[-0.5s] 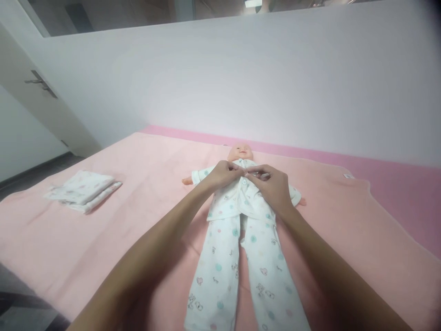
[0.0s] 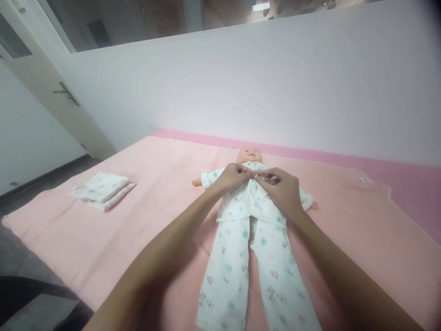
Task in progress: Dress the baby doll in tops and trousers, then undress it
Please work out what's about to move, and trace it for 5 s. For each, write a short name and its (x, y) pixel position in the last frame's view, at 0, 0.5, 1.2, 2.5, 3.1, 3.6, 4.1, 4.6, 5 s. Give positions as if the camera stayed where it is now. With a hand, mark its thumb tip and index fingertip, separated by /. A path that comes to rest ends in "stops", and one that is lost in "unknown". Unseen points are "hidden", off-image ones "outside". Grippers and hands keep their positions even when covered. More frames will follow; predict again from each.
left hand: (255, 174)/(249, 183) (256, 172)/(250, 182) (256, 178)/(255, 180) (254, 165)/(244, 163) (254, 163)/(250, 164) (254, 160)/(251, 164) (252, 160)/(248, 169) unknown
right hand: (257, 178)/(257, 174) (256, 177)/(257, 174) (257, 179)/(255, 176) (262, 164)/(258, 159) (256, 161)/(256, 161) (252, 163)/(255, 162) (252, 164)/(256, 164) (250, 164)/(256, 161) (253, 164)/(254, 164)

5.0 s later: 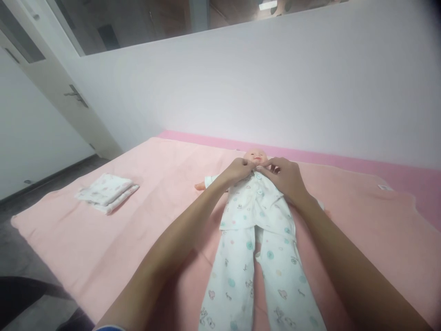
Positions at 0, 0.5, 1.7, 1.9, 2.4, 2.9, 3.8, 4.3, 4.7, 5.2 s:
left hand: (261, 165)/(250, 174) (262, 169)/(257, 174) (264, 168)/(260, 170) (262, 168)/(256, 167) (259, 167)/(253, 168) (250, 191)/(250, 181) (248, 235)/(248, 233) (255, 197)/(260, 188) (257, 198)/(263, 196) (216, 181)/(220, 173)
right hand: (260, 169)/(261, 169) (260, 169)/(263, 170) (261, 168)/(261, 165) (261, 168)/(262, 166) (263, 167)/(266, 168) (280, 197)/(279, 184) (287, 248)/(285, 249) (274, 226)/(262, 220) (273, 229)/(255, 219) (329, 205)/(324, 195)

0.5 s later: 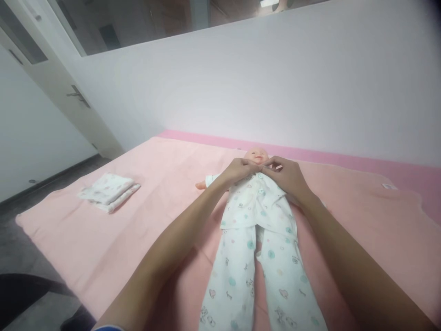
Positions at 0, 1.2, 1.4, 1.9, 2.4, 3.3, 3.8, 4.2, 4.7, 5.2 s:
left hand: (263, 168)/(258, 173) (264, 167)/(261, 169) (262, 167)/(257, 166) (260, 166)/(254, 167) (251, 190)/(251, 180) (249, 234)/(249, 232) (256, 196)/(261, 187) (257, 197)/(263, 195) (217, 180)/(220, 172) (212, 184)/(206, 178)
right hand: (261, 168)/(263, 169) (262, 167)/(262, 164) (262, 167)/(263, 165) (263, 166)/(267, 167) (281, 196)/(280, 183) (288, 247)/(285, 249) (275, 225)/(263, 219) (273, 228)/(256, 218) (331, 204)/(326, 194) (318, 210)/(320, 204)

